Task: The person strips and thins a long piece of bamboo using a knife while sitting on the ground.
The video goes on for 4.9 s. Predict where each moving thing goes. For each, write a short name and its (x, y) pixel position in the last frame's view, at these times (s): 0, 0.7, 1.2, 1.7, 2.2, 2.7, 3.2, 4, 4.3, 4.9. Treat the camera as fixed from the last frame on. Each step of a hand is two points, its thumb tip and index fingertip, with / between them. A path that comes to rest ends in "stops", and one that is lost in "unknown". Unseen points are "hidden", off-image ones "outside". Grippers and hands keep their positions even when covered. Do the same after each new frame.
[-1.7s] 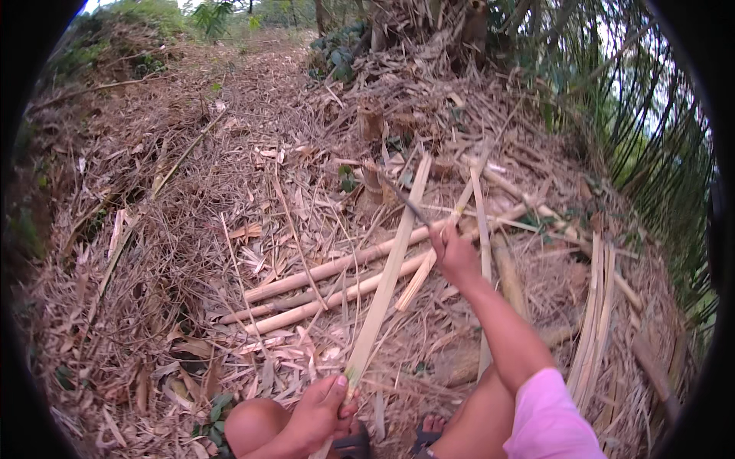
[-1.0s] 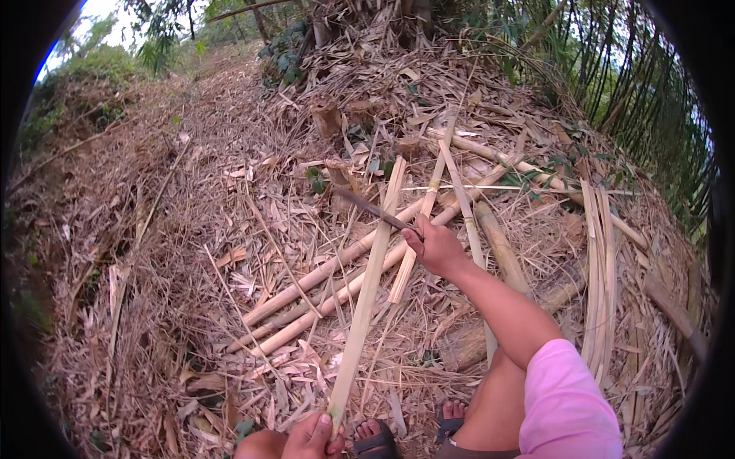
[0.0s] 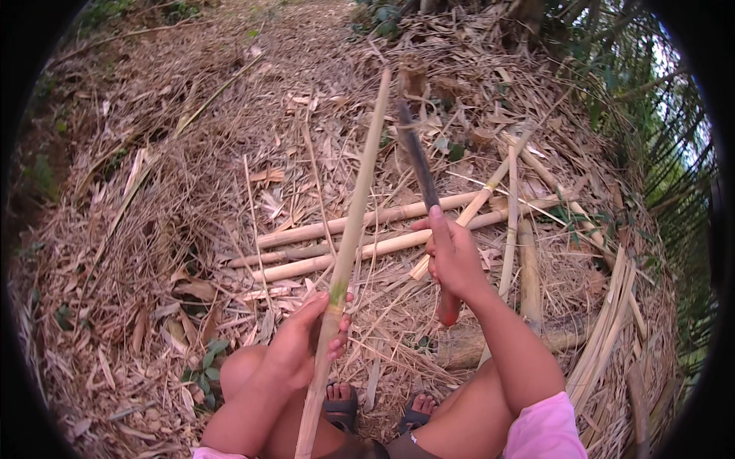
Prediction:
long flat bamboo strip: (345, 264) (349, 286) (353, 264) (357, 276) (369, 276) (368, 279) (376, 263) (404, 319) (386, 276) (364, 264)
machete knife with reddish handle: (431, 197) (330, 331) (350, 283) (362, 272) (378, 255) (389, 250) (374, 284) (517, 209) (470, 203) (359, 283)
left hand: (325, 295)/(346, 300) (334, 302)/(350, 310) (330, 311)/(350, 316) (336, 312)/(356, 324) (354, 319)/(367, 327) (353, 344)/(355, 341) (353, 338)/(352, 312) (351, 378)/(359, 367) (352, 323)/(382, 331) (329, 312)/(364, 322)
right hand: (430, 216)/(420, 231) (340, 352)/(367, 314) (355, 311)/(396, 288) (373, 287)/(408, 263) (384, 268)/(410, 261) (395, 257)/(424, 255) (373, 299)/(404, 271) (507, 201)/(502, 226) (481, 200)/(468, 241) (373, 301)/(400, 302)

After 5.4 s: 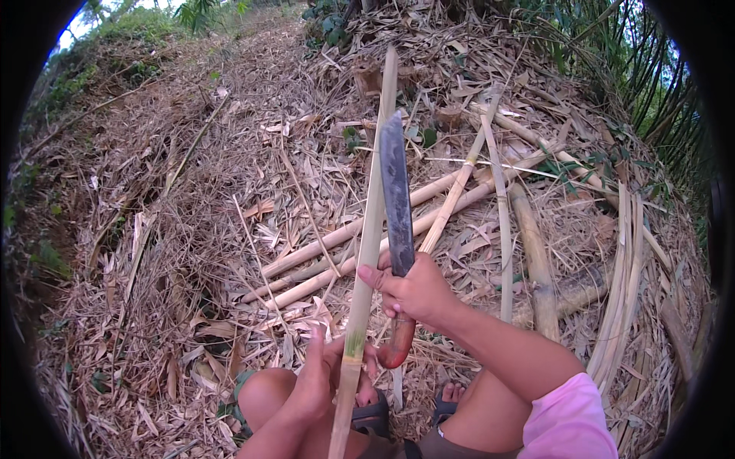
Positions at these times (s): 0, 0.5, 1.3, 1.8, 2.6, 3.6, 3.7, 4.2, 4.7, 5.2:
long flat bamboo strip: (367, 264) (311, 263) (334, 263) (357, 262) (346, 276) (353, 293) (352, 286) (354, 291) (352, 318) (364, 301)
machete knife with reddish handle: (401, 243) (353, 265) (334, 298) (343, 327) (338, 325) (362, 275) (341, 315) (370, 239) (353, 298) (370, 254)
left hand: (316, 325)/(369, 345) (309, 244)/(328, 242) (319, 284)/(338, 308) (350, 320)/(362, 340) (338, 330)/(352, 350) (340, 332)/(357, 352) (337, 328)/(352, 347) (337, 340)/(354, 365) (337, 345)/(354, 368) (346, 353)/(363, 381)
right hand: (361, 270)/(368, 283) (336, 292)/(346, 310) (334, 320)/(364, 293) (347, 336)/(386, 299) (344, 330)/(383, 301) (358, 287)/(390, 271) (340, 327)/(377, 302) (361, 267)/(396, 265) (349, 303)/(380, 284) (380, 238)/(410, 248)

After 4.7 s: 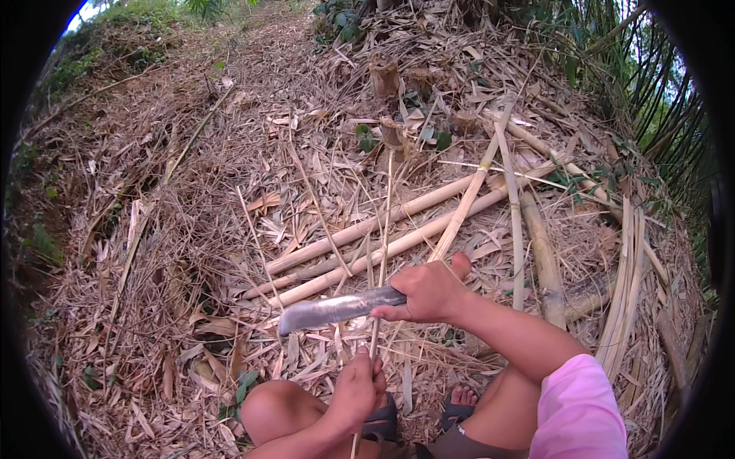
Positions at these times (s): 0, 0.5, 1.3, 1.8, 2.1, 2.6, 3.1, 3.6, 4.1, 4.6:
long flat bamboo strip: (377, 321) (389, 304) (391, 282) (393, 280) (386, 277) (386, 282) (382, 308) (395, 314) (388, 289) (369, 292)
machete knife with reddish handle: (377, 301) (392, 256) (463, 206) (464, 198) (389, 314) (398, 305) (443, 211) (449, 213) (472, 185) (452, 199)
left hand: (361, 350)/(377, 373) (370, 358)/(387, 387) (372, 336)/(386, 372) (377, 329)/(394, 350) (374, 332)/(389, 347) (376, 329)/(388, 350) (373, 351)/(382, 371) (374, 370)/(381, 388) (367, 368)/(377, 388) (360, 324)/(383, 338)
right hand: (376, 306)/(402, 287) (406, 240)/(431, 251) (454, 191)/(444, 220) (458, 210)/(443, 245) (392, 325)/(426, 304) (398, 318)/(433, 280) (440, 221)/(463, 226) (444, 220)/(468, 233) (477, 184)/(489, 220) (443, 194)/(436, 233)

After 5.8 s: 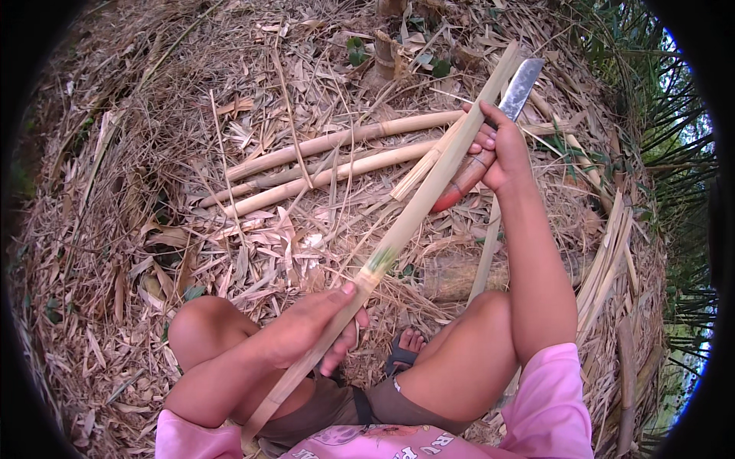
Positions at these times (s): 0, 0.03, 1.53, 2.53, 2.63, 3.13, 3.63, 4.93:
long flat bamboo strip: (400, 233) (400, 234) (344, 135) (353, 107) (350, 112) (349, 105) (372, 24) (510, 136)
machete knife with reddish handle: (497, 132) (498, 134) (316, 244) (338, 228) (371, 138) (305, 245) (403, 221) (437, 243)
left hand: (342, 277)/(366, 320) (344, 278)/(365, 319) (319, 247)/(329, 269) (316, 250)/(320, 258) (311, 254)/(315, 262) (309, 245)/(311, 263) (334, 278)/(326, 301) (429, 282)/(423, 314)
right hand: (483, 103)/(464, 107) (485, 104)/(466, 109) (313, 253)/(357, 233) (337, 221)/(374, 209) (365, 170)/(397, 178) (296, 261)/(340, 236) (275, 263)/(319, 245) (407, 252)/(445, 264)

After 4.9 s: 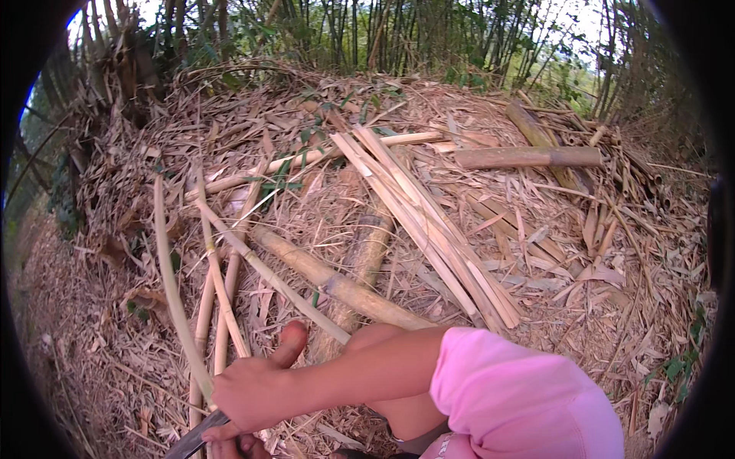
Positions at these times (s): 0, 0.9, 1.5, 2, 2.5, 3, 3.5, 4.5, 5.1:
long flat bamboo strip: (180, 327) (261, 304) (257, 314) (245, 308) (220, 333) (229, 338) (255, 344) (256, 333) (235, 332)
machete knife with reddish handle: (227, 413) (299, 343) (280, 402) (284, 367) (269, 297) (262, 331) (255, 277) (257, 307) (267, 313)
left hand: (258, 423)/(274, 439) (286, 391)/(302, 405) (287, 394)/(300, 411) (288, 400)/(300, 416) (267, 410)/(280, 419) (276, 405)/(291, 412) (291, 417)/(304, 427) (296, 418)/(308, 433) (281, 420)/(292, 435)
right hand: (216, 439)/(254, 405) (297, 363)/(333, 320) (289, 412)/(311, 373) (278, 363)/(310, 342) (267, 321)/(298, 307) (262, 336)/(290, 311) (262, 307)/(296, 303) (266, 333)/(303, 321) (266, 322)/(301, 316)

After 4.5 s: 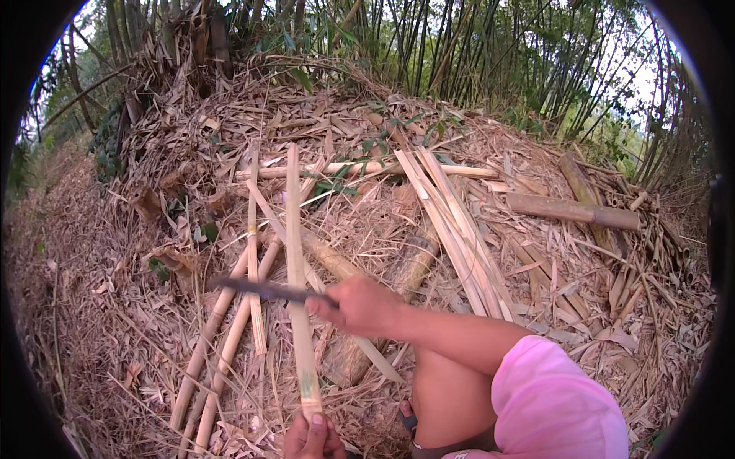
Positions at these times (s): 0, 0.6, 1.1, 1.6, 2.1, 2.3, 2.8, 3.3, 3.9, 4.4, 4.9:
long flat bamboo strip: (300, 321) (280, 315) (226, 331) (198, 404) (178, 409) (168, 407) (161, 412) (146, 405) (140, 385) (156, 360) (199, 361)
machete knife with reddish handle: (304, 297) (313, 305) (257, 290) (198, 349) (209, 455) outside (205, 454) (181, 410) (132, 321) (181, 392) (214, 239)
left hand: (317, 415)/(325, 431) (302, 413)/(309, 430) (268, 429)/(280, 446) outside outside/(217, 458) outside/(195, 447) outside outside (159, 439)/(173, 426) (182, 415)/(205, 422) (222, 429)/(233, 420)
right hand: (309, 324)/(345, 322) (314, 313)/(344, 316) (256, 294)/(285, 285) (205, 360)/(224, 335) outside/(221, 422) outside/(214, 424) outside/(210, 416) (198, 430)/(193, 371) (159, 338)/(185, 322) (199, 417)/(205, 354) (216, 258)/(243, 247)

